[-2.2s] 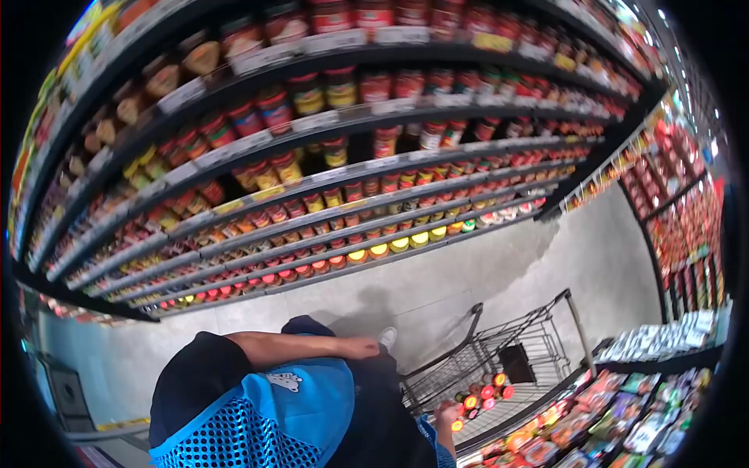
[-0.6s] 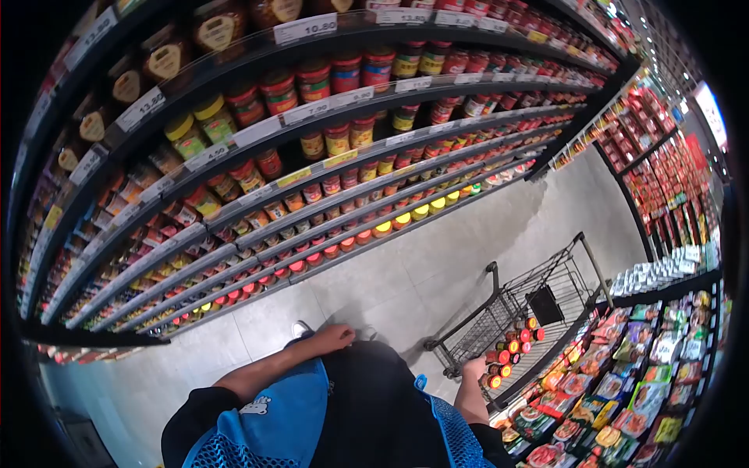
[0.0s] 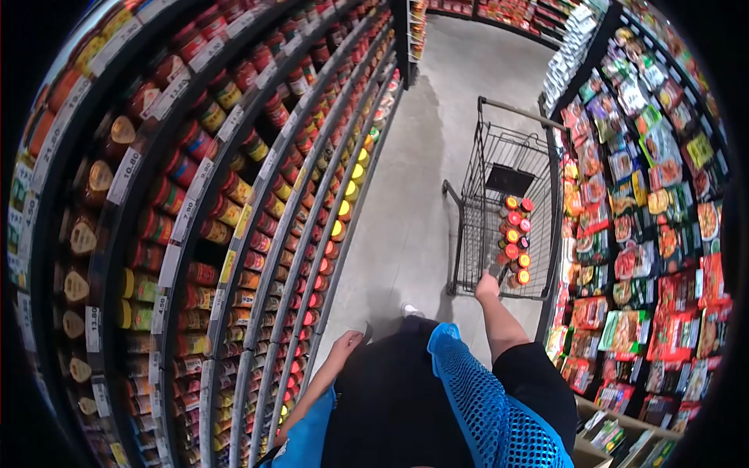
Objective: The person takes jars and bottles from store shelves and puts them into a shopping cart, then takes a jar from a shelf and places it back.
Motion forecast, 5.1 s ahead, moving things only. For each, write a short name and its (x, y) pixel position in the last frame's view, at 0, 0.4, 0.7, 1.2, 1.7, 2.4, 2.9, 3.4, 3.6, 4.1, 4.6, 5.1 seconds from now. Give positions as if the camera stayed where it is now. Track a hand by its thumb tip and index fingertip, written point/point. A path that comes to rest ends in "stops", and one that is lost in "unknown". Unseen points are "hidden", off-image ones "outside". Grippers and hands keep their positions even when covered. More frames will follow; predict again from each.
metal shopping cart: (506, 211) (509, 230) (510, 242) (500, 248) (496, 242) (480, 257) (393, 326) stops
left hand: (361, 336)/(361, 334) (361, 334)/(363, 332) (361, 331)/(363, 331) (353, 333)/(354, 330) (353, 332)/(354, 333) (355, 340)/(357, 338) (326, 356)/(328, 353) (307, 372)/(309, 368) (307, 374)/(310, 370) (312, 369)/(317, 365) stops
right hand: (484, 280)/(484, 275) (480, 305)/(479, 297) (477, 322)/(481, 316) (478, 283)/(488, 266) (483, 298)/(483, 280) (467, 317)/(469, 308) (291, 317)/(290, 311) (191, 339)/(186, 327) (191, 338)/(186, 326) (192, 331)/(188, 323) (195, 335)/(184, 325) (199, 340)/(184, 330)

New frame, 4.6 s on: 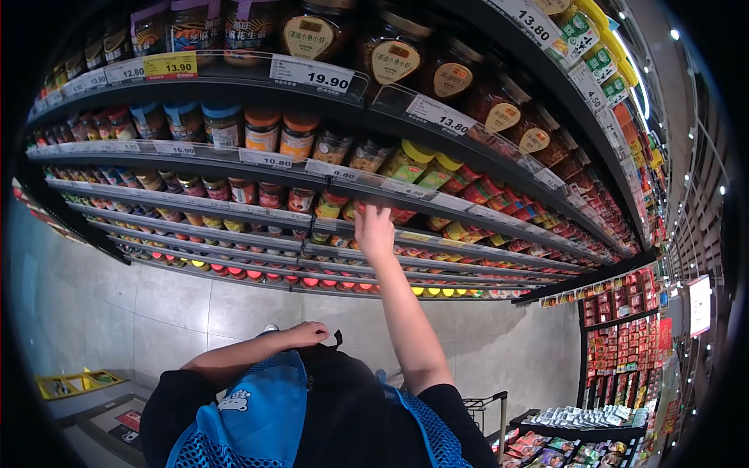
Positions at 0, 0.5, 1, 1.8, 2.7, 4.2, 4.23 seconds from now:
yellow-label jar with red and yellow lid: (355, 211) (360, 212) (364, 216) (374, 259) outside (355, 459) (356, 459)
left hand: (328, 336)/(327, 336) (328, 336)/(328, 335) (328, 334)/(327, 334) (330, 341)/(329, 342) (388, 403)/(385, 400) (332, 367)/(326, 364) (332, 367)/(326, 364)
right hand: (356, 216)/(367, 202) (355, 223)/(367, 205) (355, 229)/(371, 205) (377, 289)/(400, 271) outside (359, 457)/outside (359, 457)/outside

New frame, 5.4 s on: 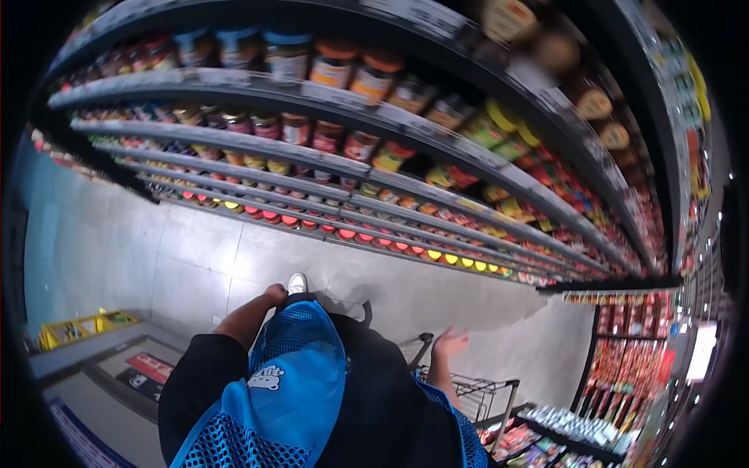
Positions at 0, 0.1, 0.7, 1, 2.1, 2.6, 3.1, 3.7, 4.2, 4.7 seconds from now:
orange-label jar with orange lid: (359, 146) (359, 146) (359, 146) (359, 146) (359, 144) (362, 147) (358, 157) (394, 253) (449, 395) (414, 448)
left hand: (289, 292)/(285, 295) (278, 293)/(275, 297) (272, 236)/(281, 238) (285, 216)/(297, 219) (311, 211)/(326, 215) (320, 215)/(335, 220) (319, 222)/(333, 227) (346, 246)/(366, 254) (429, 361)/(429, 373) (416, 419)/(407, 424)
right hand: (451, 328)/(466, 330) (435, 287)/(447, 280) (312, 154)/(328, 125) (307, 138)/(322, 123) (353, 140)/(367, 133) (352, 155)/(375, 132) (347, 168)/(367, 142) (392, 277)/(425, 252) (443, 402)/(464, 394) (416, 445)/(422, 452)

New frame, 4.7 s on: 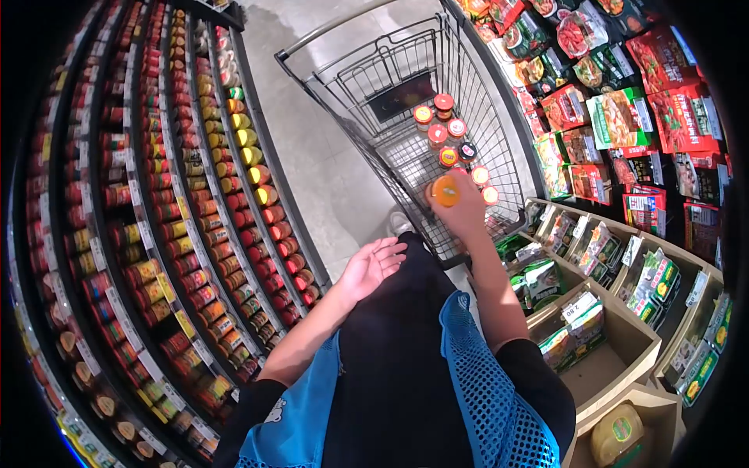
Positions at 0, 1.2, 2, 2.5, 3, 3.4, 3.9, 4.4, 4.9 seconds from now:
orange-label jar with orange lid: (444, 192) (403, 128) stops
dark jar with gold lid: (272, 448) (272, 448) (272, 448) (272, 448) (272, 448) (272, 448) (274, 451) (286, 460) (302, 424)
left hand: (377, 242)/(396, 241) (355, 299)/(360, 302) (357, 301)/(360, 300) (346, 348)/(349, 346) (351, 396)/(351, 392) (349, 407)/(350, 404) (348, 405)/(350, 402) (320, 422)/(320, 418) (304, 426)/(309, 415)
right hand: (432, 200)/(447, 175) (399, 136)/(403, 116) (406, 189)/(415, 187) (415, 190)/(421, 189) (332, 366)/(330, 358) (279, 458)/(266, 458) (278, 455)/(265, 453) (296, 458)/(281, 465) (313, 427)/(292, 425)

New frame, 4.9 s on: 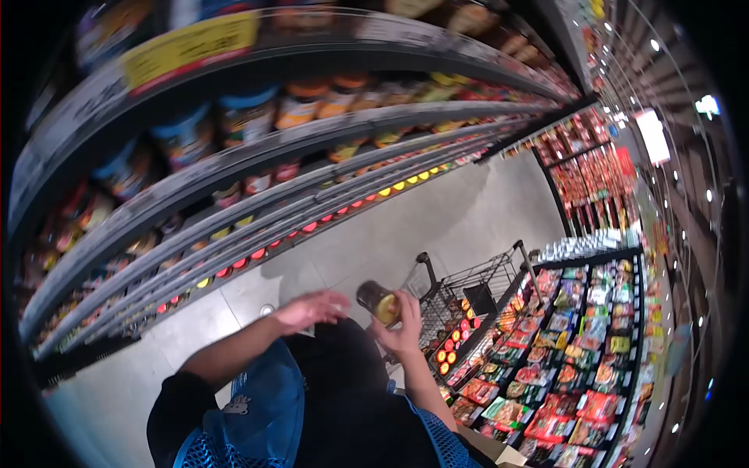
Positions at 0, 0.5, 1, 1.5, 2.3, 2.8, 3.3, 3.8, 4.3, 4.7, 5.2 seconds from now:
dark jar with gold lid: (379, 303) (499, 317) (467, 316) (453, 313) hidden hidden hidden hidden hidden hidden (454, 314)
peanut butter jar with blue lid: (116, 259) (116, 259) (116, 259) (116, 259) (116, 259) (116, 259) (116, 259) (116, 261) (119, 281) (227, 314) (405, 297)
left hand: (327, 295)/(345, 300) (410, 305)/(412, 314) (445, 303)/(441, 312) (441, 301)/(434, 310) (395, 308)/(394, 311) (210, 310)/(219, 308) (141, 301)/(150, 293) (117, 294)/(124, 282) (114, 294)/(123, 281) (197, 300)/(216, 297) (353, 278)/(357, 286)
right hand: (376, 317)/(395, 292) (496, 316)/(510, 317) (467, 314)/(475, 316) (453, 311)/(460, 313) (445, 330)/(441, 330) (336, 297)/(336, 293) (110, 280)/(115, 269) (105, 280)/(110, 262) (127, 307)/(109, 287) (236, 338)/(222, 309) (407, 313)/(422, 293)

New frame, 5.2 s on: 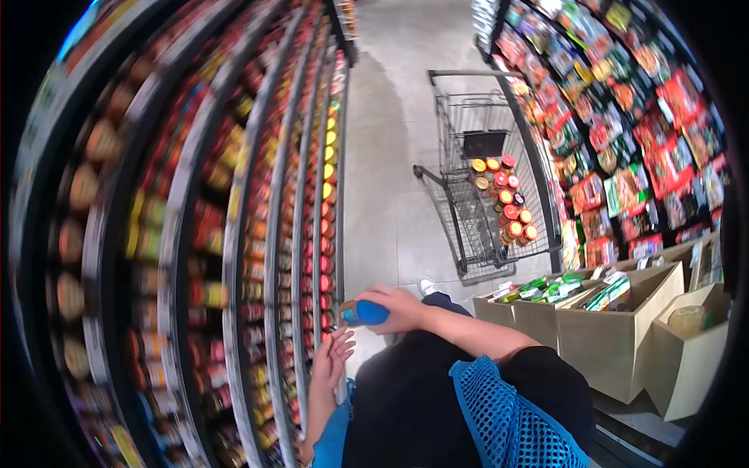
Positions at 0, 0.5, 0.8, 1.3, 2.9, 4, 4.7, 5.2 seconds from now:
peanut butter jar with blue lid: (364, 312) (512, 181) (488, 203) (486, 202) hidden hidden hidden hidden
left hand: (328, 337)/(344, 331) (403, 268)/(414, 272) (392, 269)/(400, 274) (397, 277)/(405, 284) (283, 454)/(286, 448) outside outside outside
right hand: (375, 327)/(362, 301) (506, 183)/(521, 173) (486, 207)/(492, 191) (485, 206)/(489, 190) (264, 430)/(263, 433) outside outside outside

